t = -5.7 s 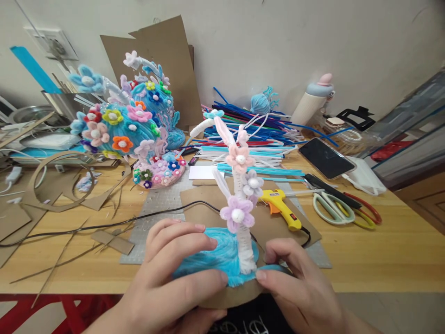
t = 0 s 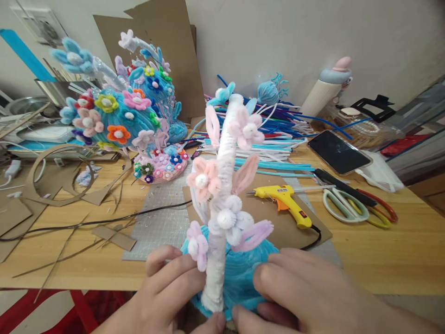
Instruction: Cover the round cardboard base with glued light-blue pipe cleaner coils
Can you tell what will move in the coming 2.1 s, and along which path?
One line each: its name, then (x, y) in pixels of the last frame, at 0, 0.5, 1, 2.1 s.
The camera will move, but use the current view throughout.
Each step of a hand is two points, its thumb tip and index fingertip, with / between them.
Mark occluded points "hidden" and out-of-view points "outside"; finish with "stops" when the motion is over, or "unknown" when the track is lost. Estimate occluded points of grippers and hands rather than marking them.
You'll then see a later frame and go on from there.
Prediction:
flowered white arch stand on round blue-coiled cardboard base: (222, 237) (217, 208) (205, 189) (207, 188)
left hand: (211, 301)/(210, 277) (209, 263)/(215, 268) (197, 251)/(213, 254) (211, 240)/(214, 233)
right hand: (259, 290)/(248, 314) (256, 268)/(235, 278) (231, 240)/(221, 242) (233, 237)/(232, 242)

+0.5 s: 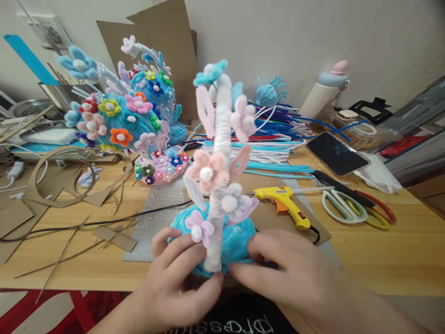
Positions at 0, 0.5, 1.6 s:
flowered white arch stand on round blue-coiled cardboard base: (217, 209) (205, 190) (207, 189)
left hand: (209, 263)/(215, 268) (197, 252)/(213, 255) (211, 241)/(214, 234)
right hand: (255, 268)/(234, 278) (231, 241)/(221, 243) (232, 238)/(232, 243)

